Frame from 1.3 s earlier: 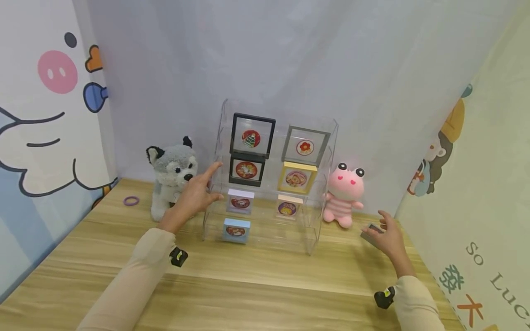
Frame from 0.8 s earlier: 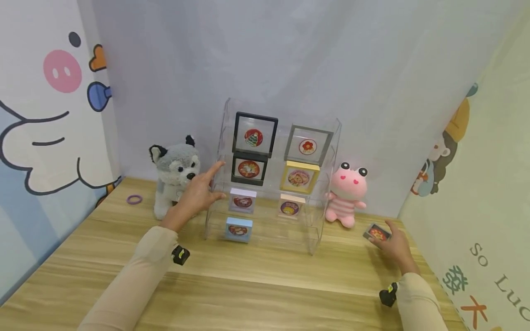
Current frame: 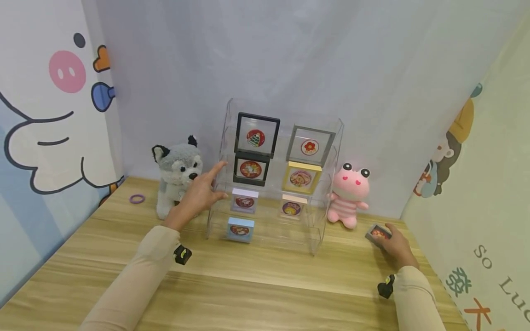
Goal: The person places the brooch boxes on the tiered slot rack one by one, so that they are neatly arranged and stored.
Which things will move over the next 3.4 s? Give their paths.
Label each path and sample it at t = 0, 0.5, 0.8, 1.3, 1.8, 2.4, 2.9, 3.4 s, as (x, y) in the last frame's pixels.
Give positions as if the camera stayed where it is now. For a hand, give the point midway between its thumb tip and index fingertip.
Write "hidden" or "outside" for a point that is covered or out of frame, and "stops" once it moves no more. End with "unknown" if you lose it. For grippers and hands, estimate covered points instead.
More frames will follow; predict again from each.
gray brooch box with paw-print badge: (379, 235) (378, 235) (379, 234) (377, 234) (385, 215) (356, 199) (314, 213) (287, 226)
right hand: (371, 225) (370, 228) (370, 229) (371, 228) (377, 212) (354, 197) (313, 208) (286, 221)

